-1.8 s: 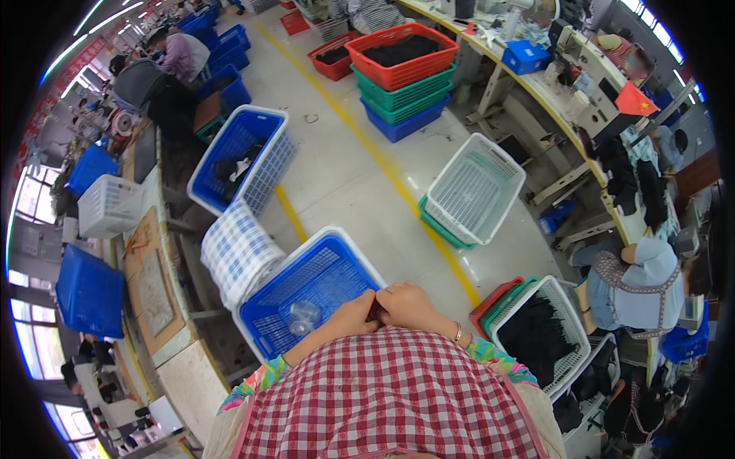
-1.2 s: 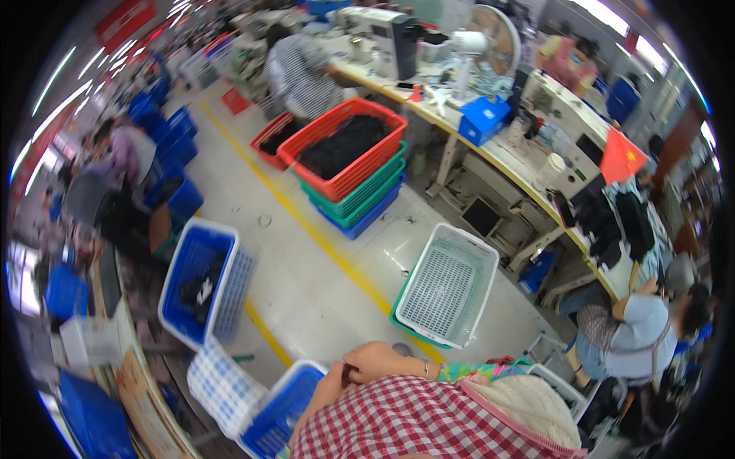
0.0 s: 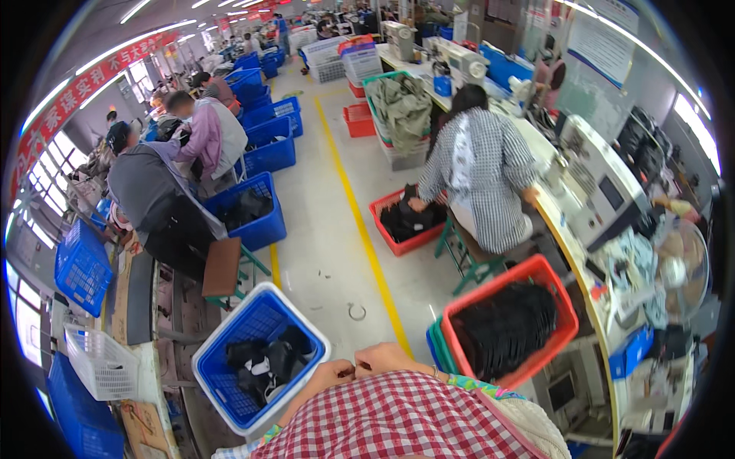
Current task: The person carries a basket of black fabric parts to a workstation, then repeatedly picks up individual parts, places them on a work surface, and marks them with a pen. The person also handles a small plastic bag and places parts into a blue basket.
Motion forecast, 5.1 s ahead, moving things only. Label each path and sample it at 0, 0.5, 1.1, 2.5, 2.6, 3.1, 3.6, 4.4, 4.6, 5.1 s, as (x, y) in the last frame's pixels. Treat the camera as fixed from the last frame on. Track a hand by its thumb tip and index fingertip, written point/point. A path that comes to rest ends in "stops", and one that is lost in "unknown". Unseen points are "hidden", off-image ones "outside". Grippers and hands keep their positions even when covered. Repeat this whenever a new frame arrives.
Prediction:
left hand: (355, 377)/(351, 374) (318, 229)/(319, 230) (314, 124)/(314, 126) (305, 57)/(304, 58) (305, 57)/(303, 59) (312, 44)/(312, 45) (326, 39)/(327, 41) (345, 34)/(345, 36) (351, 31)/(352, 32) (374, 28)/(374, 31)
right hand: (358, 366)/(364, 364) (321, 223)/(325, 224) (310, 119)/(314, 123) (305, 58)/(307, 60) (304, 57)/(306, 59) (310, 46)/(311, 45) (324, 40)/(324, 39) (344, 33)/(346, 33) (351, 32)/(354, 32) (373, 28)/(373, 28)

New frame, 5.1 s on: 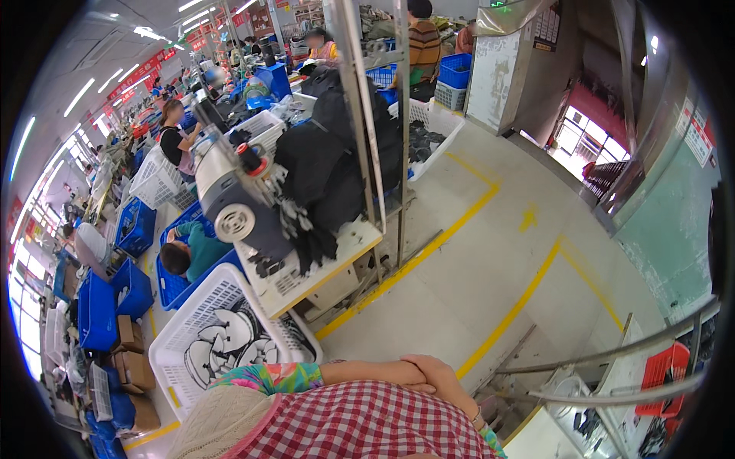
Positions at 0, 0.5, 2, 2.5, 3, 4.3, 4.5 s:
left hand: (429, 394)/(425, 394) (483, 247)/(482, 255) (543, 78)/(556, 78) (521, 67)/(522, 74) (502, 48)/(504, 53) (436, 28)/(437, 29) (425, 28)/(426, 29)
right hand: (412, 378)/(403, 359) (466, 227)/(451, 219) (498, 51)/(488, 46) (480, 45)/(474, 45) (469, 34)/(464, 36) (424, 30)/(422, 32) (419, 31)/(417, 33)

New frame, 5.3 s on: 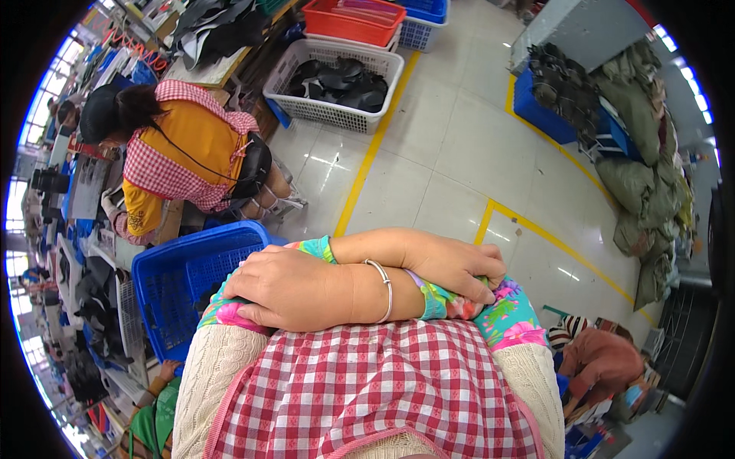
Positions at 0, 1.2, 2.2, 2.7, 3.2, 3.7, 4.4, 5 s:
white plastic basket of black fabric parts: (333, 86) (333, 86) (333, 86) (333, 86) (333, 86) (329, 83) (374, 130) (396, 149)
empty red plastic basket: (354, 18) (354, 18) (354, 18) (354, 18) (354, 19) (347, 21) (357, 35) (320, 97)
left hand: (489, 302)/(482, 292) (360, 269)/(360, 280) (324, 173)/(329, 183) (376, 134)/(385, 139) (382, 114)/(386, 121) (365, 116)/(368, 116) (423, 199)/(427, 201) (469, 205)/(473, 204)
right hand: (240, 320)/(239, 302) (395, 126)/(381, 123) (356, 57)/(355, 56) (380, 47)/(379, 54) (391, 34)/(393, 38) (388, 21)/(386, 23) (410, 18)/(406, 23) (346, 77)/(346, 80)

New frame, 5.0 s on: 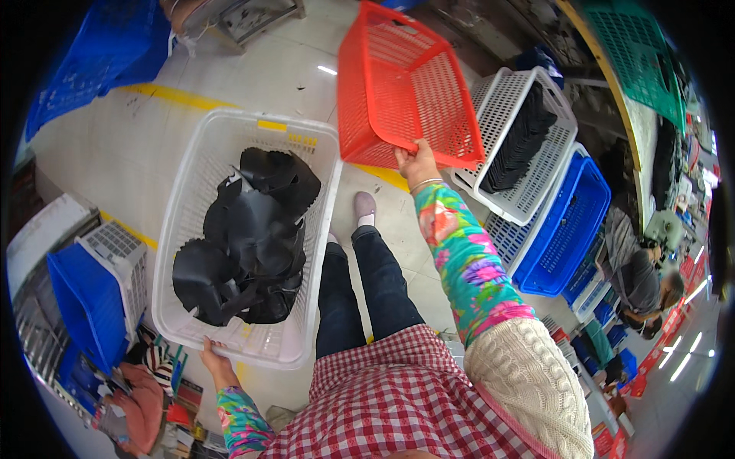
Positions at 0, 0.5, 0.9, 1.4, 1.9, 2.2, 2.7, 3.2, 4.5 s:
white plastic basket of black fabric parts: (247, 235) (229, 236) (223, 246) (205, 271) (92, 313) (36, 310) hidden hidden hidden
left hand: (205, 335)/(207, 340) (214, 344)/(215, 344) (233, 347)/(235, 347) (221, 355)/(221, 354) (138, 402)/(139, 401) (87, 401)/(89, 399) (43, 357)/(44, 354) unknown
right hand: (419, 135)/(415, 135) (308, 143)/(313, 121) (278, 140)/(291, 127) (267, 98)/(284, 90) (154, 81)/(162, 79) (77, 102)/(86, 97) unknown

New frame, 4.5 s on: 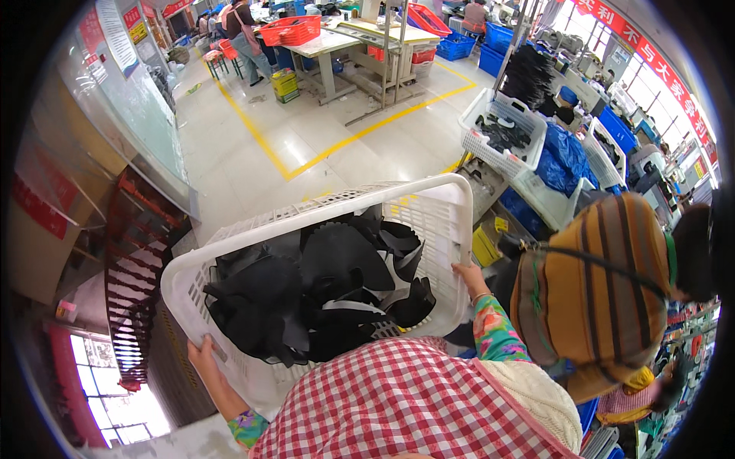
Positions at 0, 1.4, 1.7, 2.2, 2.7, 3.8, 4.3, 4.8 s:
white plastic basket of black fabric parts: (322, 287) (395, 76) (419, 62) (458, 43) (479, 35) (472, 22) (451, 15) (429, 6)
left hand: (206, 336)/(202, 328) (338, 52)/(335, 53) (365, 41)/(364, 41) (414, 25)/(412, 26) (444, 16)/(443, 17) (445, 11)/(444, 12) (428, 9)/(427, 10) (408, 0)/(407, 0)
right hand: (452, 265)/(453, 264) (463, 118)/(465, 123) (480, 100)/(481, 104) (514, 77)/(515, 79) (528, 68)/(529, 70) (508, 39)/(509, 41) (480, 25)/(481, 26) (456, 14)/(457, 15)

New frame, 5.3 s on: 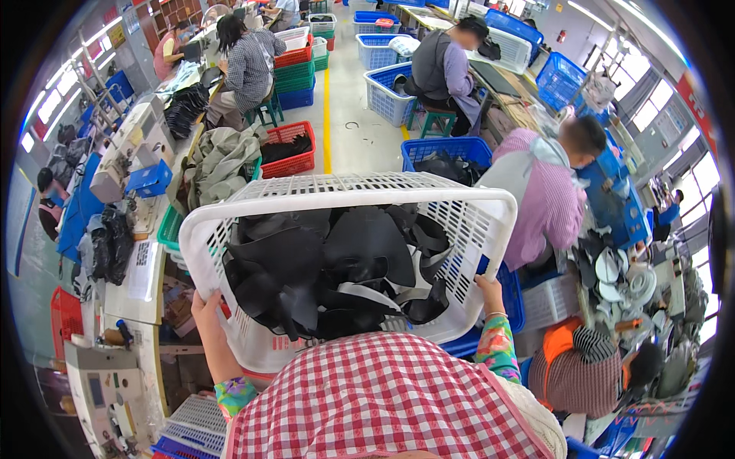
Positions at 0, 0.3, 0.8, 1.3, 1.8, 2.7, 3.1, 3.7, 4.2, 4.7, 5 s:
white plastic basket of black fabric parts: (348, 270) (336, 188) (334, 115) (337, 72) (351, 50) (356, 32) (359, 24) (353, 21) (351, 21) (367, 14) (384, 11)
left hand: (217, 290)/(213, 282) (229, 203)/(227, 199) (248, 121)/(246, 121) (271, 72)/(270, 73) (297, 44)/(295, 45) (319, 23)/(317, 24) (330, 13)/(326, 14) (326, 12)/(325, 13) (328, 15)/(328, 16) (352, 6)/(353, 6) (372, 2)/(374, 3)
right hand: (477, 276)/(478, 277) (454, 199)/(456, 202) (429, 129)/(433, 133) (412, 84)/(416, 88) (414, 66)/(417, 68) (403, 47)/(405, 48) (403, 40)/(404, 42) (389, 33)/(391, 35) (379, 31)/(381, 32) (384, 27)/(385, 29) (407, 21)/(406, 22)

